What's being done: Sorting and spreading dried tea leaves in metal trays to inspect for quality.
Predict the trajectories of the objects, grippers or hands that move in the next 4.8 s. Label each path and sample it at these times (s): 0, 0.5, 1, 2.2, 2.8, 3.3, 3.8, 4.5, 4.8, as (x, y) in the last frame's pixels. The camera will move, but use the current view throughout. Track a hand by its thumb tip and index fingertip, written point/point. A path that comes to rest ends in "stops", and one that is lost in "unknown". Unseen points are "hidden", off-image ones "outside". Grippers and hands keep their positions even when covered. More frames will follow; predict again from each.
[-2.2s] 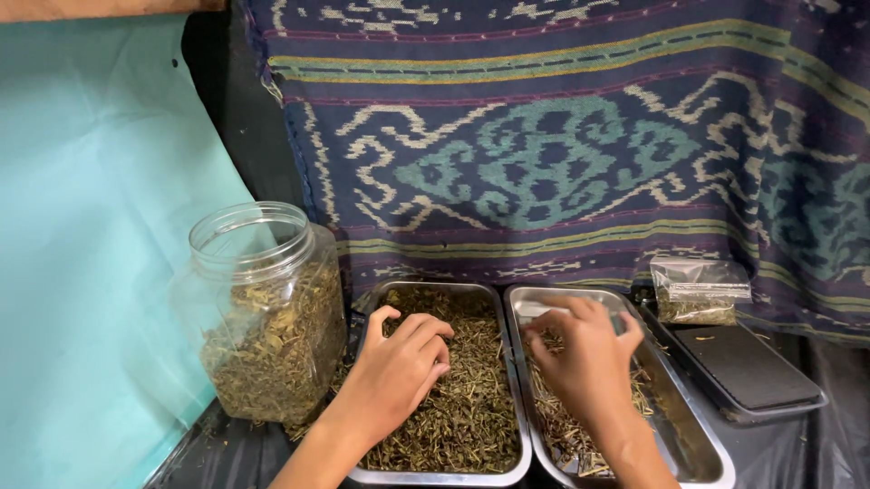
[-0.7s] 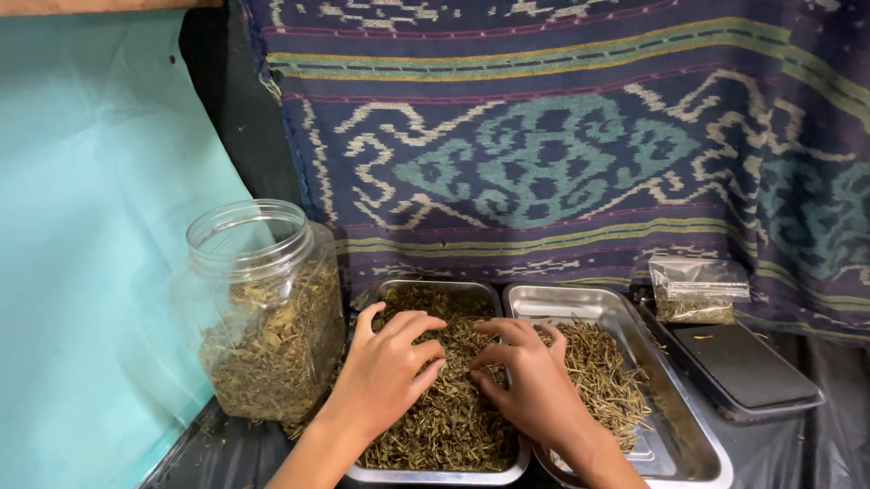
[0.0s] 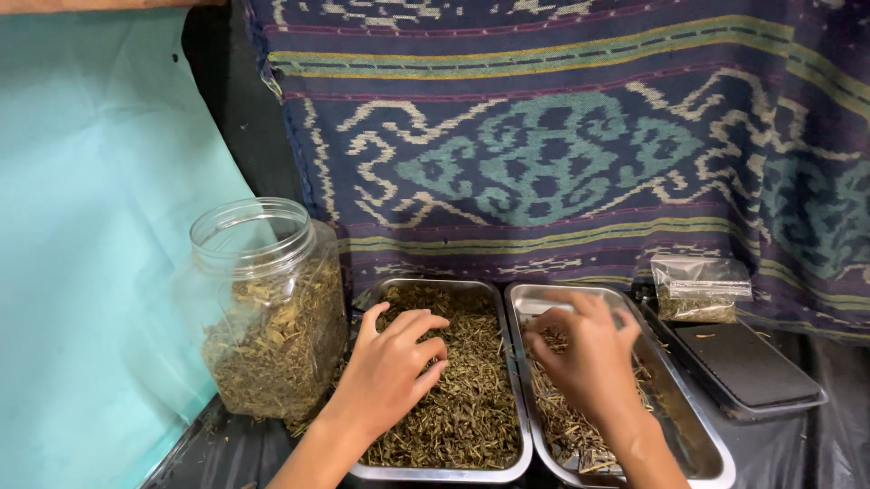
dried green tea leaf: hidden hidden hidden hidden hidden hidden (464, 363) (435, 321) (258, 185)
left hand: (444, 364)/(442, 362) (446, 364)/(444, 361) (445, 360)/(442, 358) (448, 429)/(446, 416) (443, 377)/(439, 372) (444, 359)/(440, 352) (461, 370)/(465, 353) (424, 325)/(428, 307) (242, 199)/(234, 197)
right hand: (525, 342)/(528, 331) (472, 386)/(472, 383) (460, 401)/(470, 388) (540, 334)/(552, 338) (469, 398)/(473, 389) (466, 416)/(468, 409) (470, 371)/(469, 370) (476, 368)/(479, 362) (478, 371)/(478, 364)

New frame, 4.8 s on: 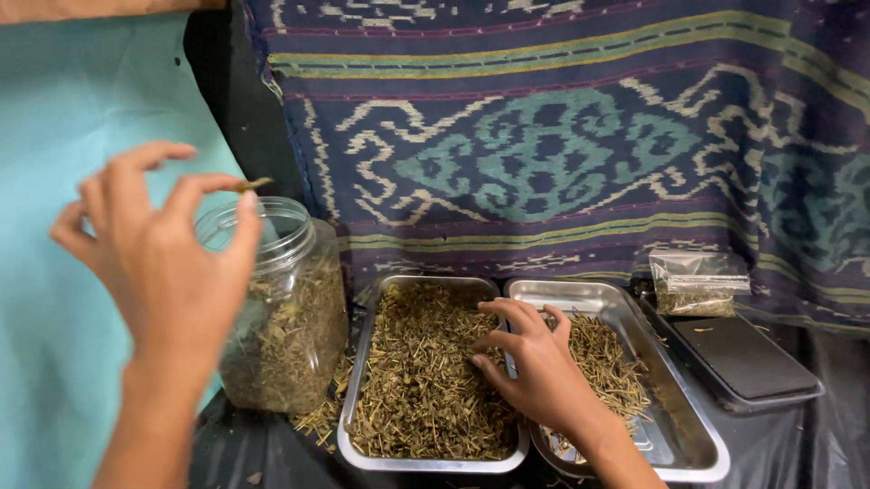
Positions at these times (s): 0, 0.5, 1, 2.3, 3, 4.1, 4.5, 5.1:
thin pale tea stem: hidden hidden hidden hidden hidden (464, 350) (496, 327) hidden
left hand: (241, 197)/(233, 195) (400, 418)/(385, 378) (405, 410)/(391, 385) (434, 342)/(431, 337) (425, 344)/(423, 340) (450, 355)/(452, 350) (446, 348)/(446, 348) (450, 355)/(450, 350)
right hand: (473, 364)/(474, 357) (475, 365)/(474, 356) (474, 364)/(475, 357) (456, 397)/(454, 379) (449, 397)/(447, 391) (473, 356)/(467, 351) (499, 337)/(499, 330) (471, 363)/(467, 355)

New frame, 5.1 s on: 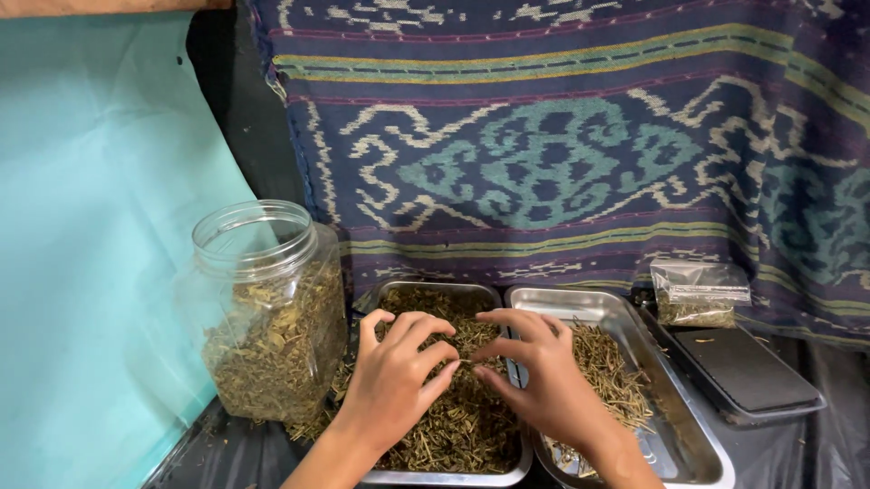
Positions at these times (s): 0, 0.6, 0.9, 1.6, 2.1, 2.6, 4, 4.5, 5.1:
thin pale tea stem: hidden (468, 367) (501, 346) hidden hidden hidden hidden hidden hidden
left hand: (453, 366)/(454, 360) (458, 367)/(456, 366) (453, 367)/(453, 366) (447, 365)/(447, 364) (458, 381)/(454, 368) (460, 391)/(458, 383) (472, 377)/(470, 358) (469, 381)/(465, 375) (467, 375)/(459, 370)
right hand: (475, 374)/(471, 366) (474, 380)/(473, 373) (506, 358)/(502, 347) (498, 392)/(497, 391) (500, 373)/(502, 376) (532, 338)/(545, 315) (472, 364)/(471, 360) (467, 371)/(470, 370) (471, 364)/(472, 363)

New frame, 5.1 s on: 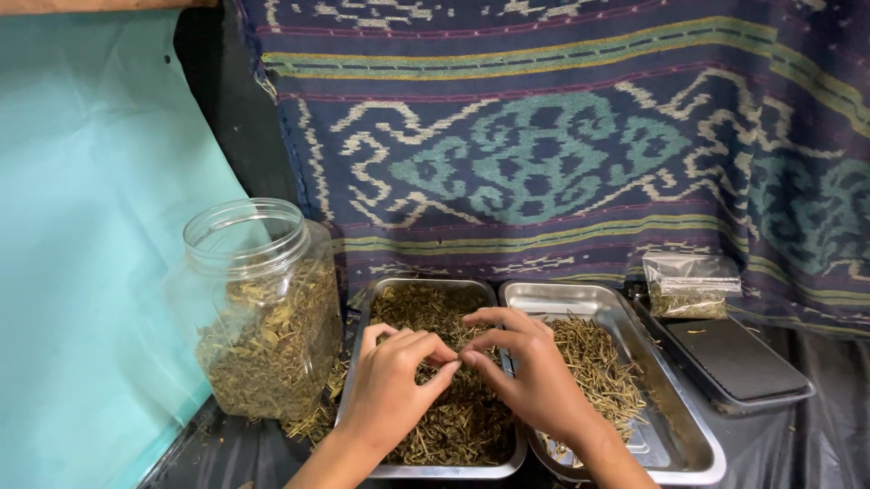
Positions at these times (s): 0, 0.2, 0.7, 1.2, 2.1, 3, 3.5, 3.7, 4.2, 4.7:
small dried tea leaf piece: (459, 357) (446, 341) (241, 181) hidden hidden hidden hidden hidden hidden hidden
left hand: (460, 369)/(452, 364) (446, 348)/(444, 341) (217, 190)/(224, 182) (378, 408)/(380, 357) (379, 425)/(370, 407) (387, 444)/(398, 358) (449, 340)/(443, 335) (447, 339)/(443, 339) (438, 380)/(435, 360) (445, 367)/(452, 356)
right hand: (463, 357)/(464, 357) (472, 350)/(473, 347) (473, 358)/(469, 349) (473, 358)/(468, 350) (461, 387)/(457, 373) (457, 382)/(453, 371) (460, 383)/(458, 371) (458, 379)/(458, 368) (461, 380)/(464, 373) (459, 380)/(471, 372)

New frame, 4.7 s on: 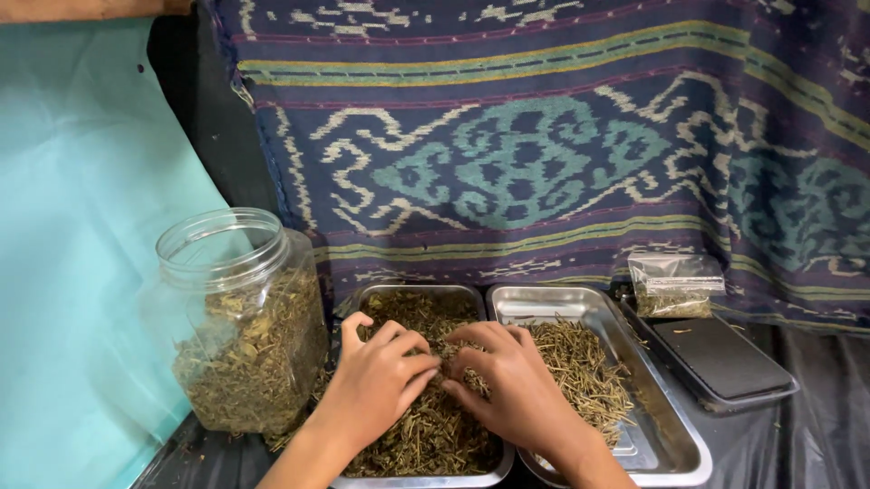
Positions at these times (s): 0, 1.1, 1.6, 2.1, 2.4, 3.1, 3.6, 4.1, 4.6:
small dried tea leaf piece: hidden (446, 361) (400, 294) hidden hidden hidden hidden hidden hidden
left hand: (431, 375)/(439, 364) (446, 373)/(443, 361) (388, 305)/(390, 289) (294, 266)/(288, 236) (394, 447)/(411, 376) (427, 395)/(421, 390) (416, 362)/(416, 354) (436, 395)/(432, 368) (436, 399)/(429, 368)
right hand: (445, 388)/(457, 380) (451, 366)/(454, 361) (455, 362)/(455, 352) (452, 369)/(450, 361) (449, 373)/(447, 362) (451, 381)/(450, 371) (456, 374)/(454, 367) (447, 399)/(446, 375) (444, 398)/(434, 371)

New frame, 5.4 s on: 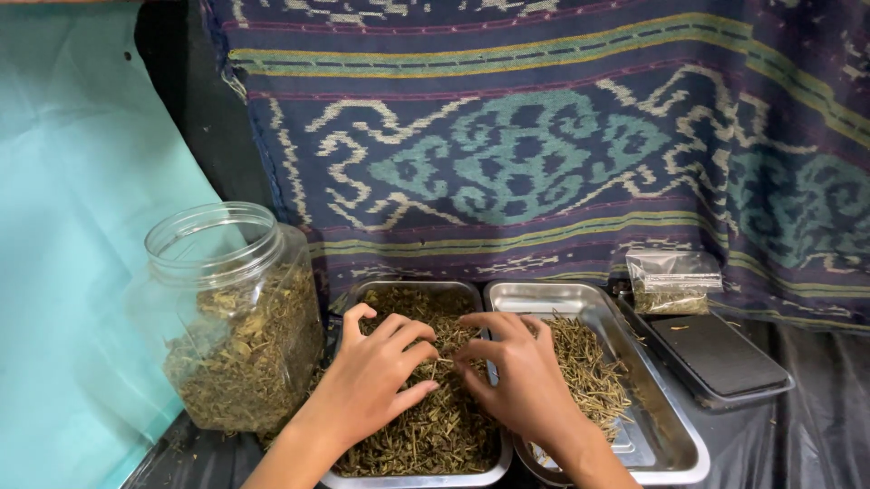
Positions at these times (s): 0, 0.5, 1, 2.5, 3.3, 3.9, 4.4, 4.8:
left hand: (435, 386)/(433, 356) (442, 380)/(443, 352) (429, 358)/(431, 349) (432, 376)/(431, 365) (441, 385)/(433, 371) (440, 385)/(436, 372) (441, 376)/(436, 371) (441, 378)/(436, 370)
right hand: (460, 370)/(457, 367) (485, 349)/(487, 344) (501, 339)/(503, 341) (515, 339)/(516, 333) (464, 377)/(458, 375) (448, 399)/(457, 391) (468, 378)/(465, 376) (461, 393)/(463, 391)

